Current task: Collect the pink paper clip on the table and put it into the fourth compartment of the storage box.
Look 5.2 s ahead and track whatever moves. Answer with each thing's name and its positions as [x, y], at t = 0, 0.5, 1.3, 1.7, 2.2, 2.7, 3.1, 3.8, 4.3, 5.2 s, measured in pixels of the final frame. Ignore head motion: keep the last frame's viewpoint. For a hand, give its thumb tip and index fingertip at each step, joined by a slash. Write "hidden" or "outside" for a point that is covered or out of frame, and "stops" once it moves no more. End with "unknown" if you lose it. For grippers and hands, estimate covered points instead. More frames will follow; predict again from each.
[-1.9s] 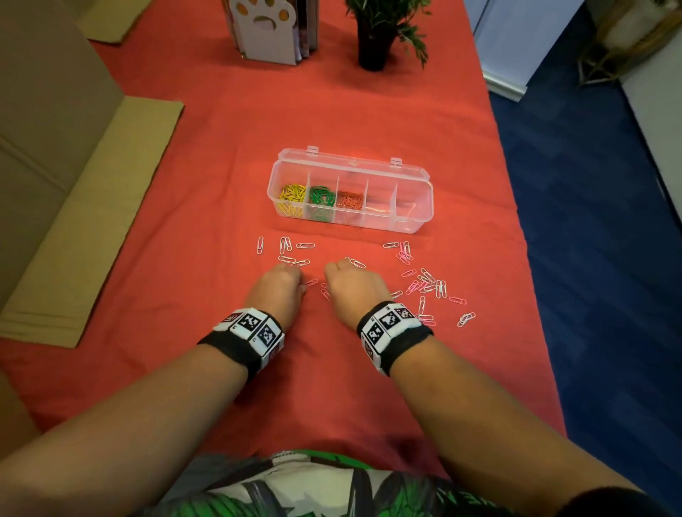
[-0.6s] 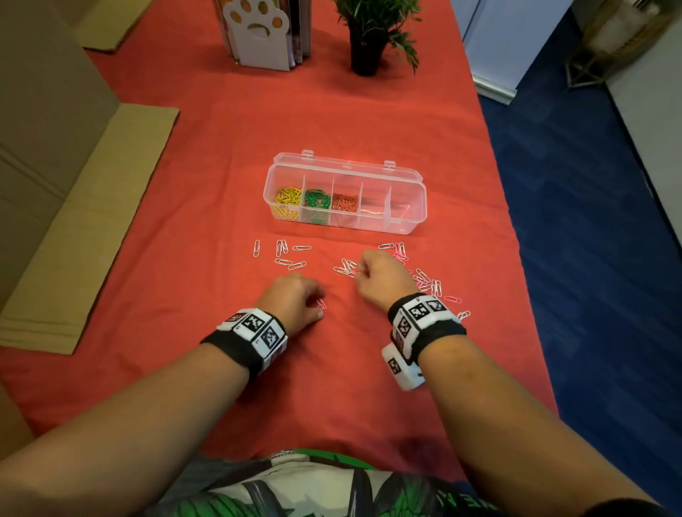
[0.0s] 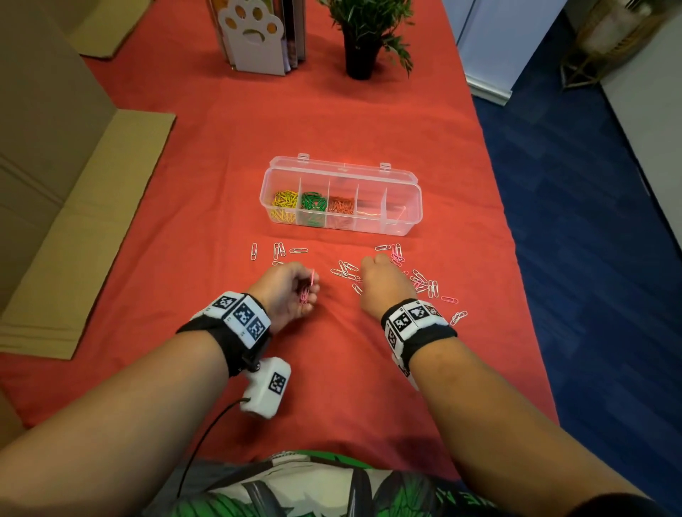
bunch of pink paper clips: [308, 290] [354, 218] [368, 211] stops
left hand: [310, 275]/[317, 280] [364, 200]/[372, 201] [322, 226]/[327, 218] [371, 286]/[375, 281] [367, 290]/[375, 287] [356, 281]/[364, 286] [353, 282]/[364, 278] [371, 296]/[381, 293] [388, 288]/[376, 283] [385, 273]/[381, 279]
right hand: [372, 287]/[367, 272] [407, 253]/[401, 240] [388, 192]/[368, 175] [434, 278]/[418, 282] [429, 319]/[418, 306] [434, 309]/[421, 305] [443, 279]/[435, 275] [426, 307]/[422, 295] [424, 280]/[418, 279] [412, 276]/[409, 279]

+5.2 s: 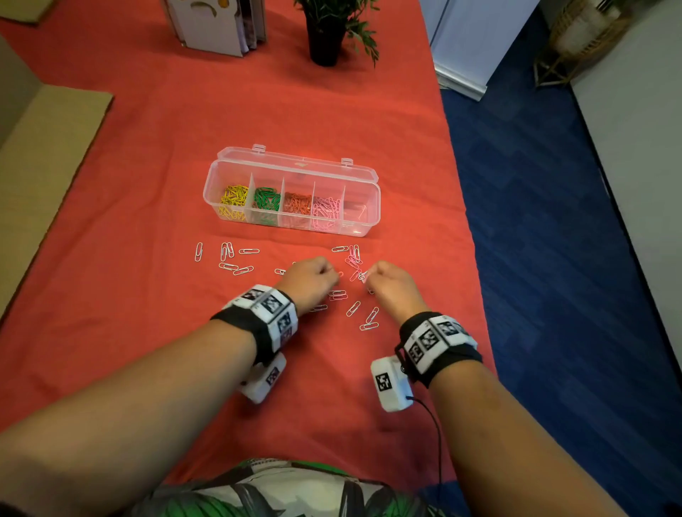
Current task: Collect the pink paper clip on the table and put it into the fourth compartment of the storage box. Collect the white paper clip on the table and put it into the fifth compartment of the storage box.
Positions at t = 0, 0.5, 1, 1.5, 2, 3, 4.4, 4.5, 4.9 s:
bunch of white paper clips: hidden hidden hidden hidden hidden hidden [203, 246] [201, 243] [206, 260]
left hand: [338, 278]/[334, 284] [326, 259]/[331, 266] [335, 288]/[328, 286] [318, 256]/[324, 267] [349, 253]/[356, 256] [334, 194]/[337, 200] [209, 253]/[204, 243] [200, 249]/[204, 240] [205, 254]/[213, 249]
right hand: [368, 281]/[364, 284] [368, 256]/[361, 257] [355, 260]/[358, 261] [378, 255]/[376, 259] [370, 285]/[368, 278] [380, 242]/[384, 247] [296, 273]/[289, 260] [297, 275]/[292, 262] [316, 263]/[312, 263]

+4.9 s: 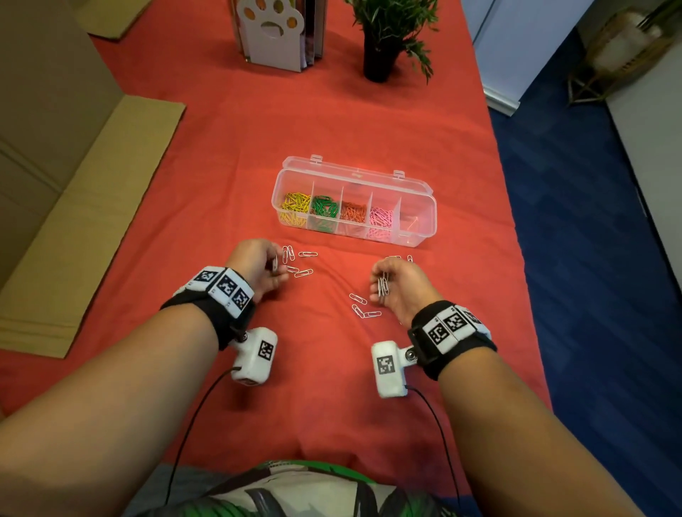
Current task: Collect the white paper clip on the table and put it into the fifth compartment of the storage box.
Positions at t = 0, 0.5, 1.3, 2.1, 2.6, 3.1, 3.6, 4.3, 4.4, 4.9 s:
bunch of white paper clips: [274, 262] [276, 255] [264, 276] [263, 265] [262, 259] [296, 272] [330, 285] hidden hidden hidden
bunch of white paper clips: [383, 286] hidden hidden hidden [348, 270] hidden hidden hidden hidden hidden
left hand: [273, 257]/[282, 253] [271, 248]/[282, 242] [267, 255]/[276, 256] [281, 267]/[277, 269] [267, 238]/[277, 239] [297, 253]/[289, 261] [341, 266]/[346, 274] [372, 309]/[360, 299] [373, 312]/[361, 300] [370, 315]/[358, 311]
right hand: [376, 271]/[374, 270] [353, 292]/[353, 290] [311, 258]/[309, 243] [311, 279]/[306, 269] [335, 276]/[337, 271] [395, 292]/[389, 295] [389, 309]/[389, 299] [393, 308]/[392, 297] [389, 309]/[392, 296] [384, 317]/[390, 302]

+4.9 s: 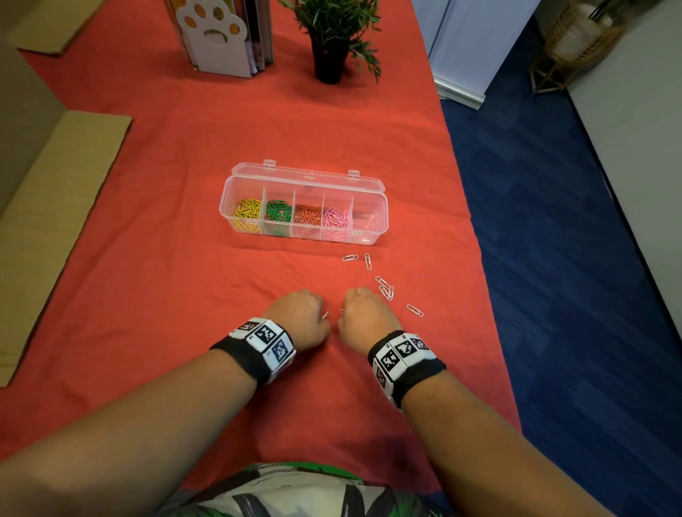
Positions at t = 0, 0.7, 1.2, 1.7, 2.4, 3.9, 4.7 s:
bunch of white paper clips: hidden [298, 263] [343, 238] [363, 222] stops
bunch of white paper clips: hidden [376, 288] [396, 267] [388, 194] hidden hidden hidden
left hand: [327, 316]/[315, 313] [297, 277]/[295, 264] [348, 226]/[362, 224] [338, 231]/[347, 226] [315, 313]/[321, 308] [365, 319]/[357, 309] [338, 284]/[351, 286]
right hand: [342, 316]/[349, 301] [376, 287]/[381, 280] [393, 256]/[385, 249] [387, 207]/[370, 189] [387, 292]/[387, 279] [379, 319]/[396, 309] [406, 292]/[396, 289]

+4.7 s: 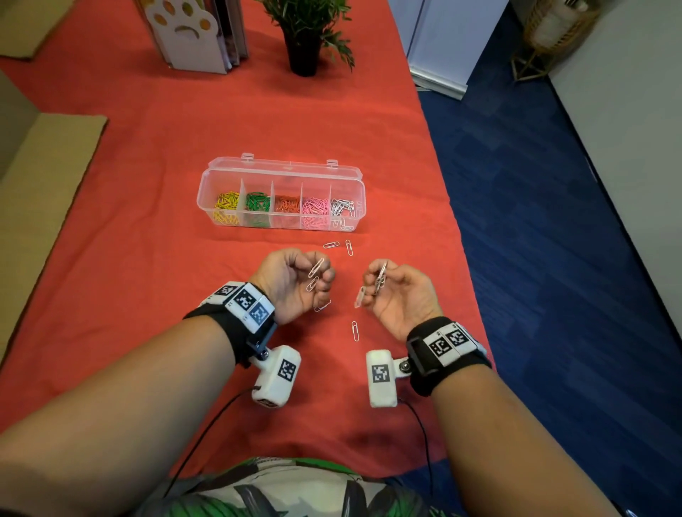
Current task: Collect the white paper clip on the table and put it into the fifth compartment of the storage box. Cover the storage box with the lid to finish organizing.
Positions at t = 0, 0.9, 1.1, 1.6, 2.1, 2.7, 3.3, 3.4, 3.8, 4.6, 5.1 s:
clear plastic storage box with hinged lid: [281, 196] [281, 196] [281, 196] [281, 196] [281, 196] [281, 196] [282, 194] [282, 195] [282, 208] [268, 236] [269, 237]
bunch of white paper clips: [315, 273] [329, 254] [331, 251] [330, 277] [328, 305] [333, 210] hidden hidden hidden hidden hidden
bunch of white paper clips: [380, 277] [352, 265] [366, 280] [363, 297] [360, 312] [362, 269] hidden hidden hidden hidden hidden
left hand: [313, 266]/[326, 268] [323, 248]/[325, 245] [322, 248]/[323, 250] [323, 270]/[318, 289] [324, 306]/[318, 306] [340, 201]/[352, 204] [250, 175]/[240, 147] [219, 184]/[197, 162] [208, 208]/[210, 201] [165, 224]/[184, 226] [194, 237]/[186, 225]
right hand: [382, 272]/[372, 269] [354, 266]/[359, 270] [365, 276]/[360, 278] [355, 311]/[369, 316] [353, 316]/[353, 323] [355, 253]/[356, 256] [357, 185]/[344, 179] [358, 191]/[351, 181] [353, 213]/[359, 186] [369, 223]/[345, 204] [316, 253]/[314, 220]

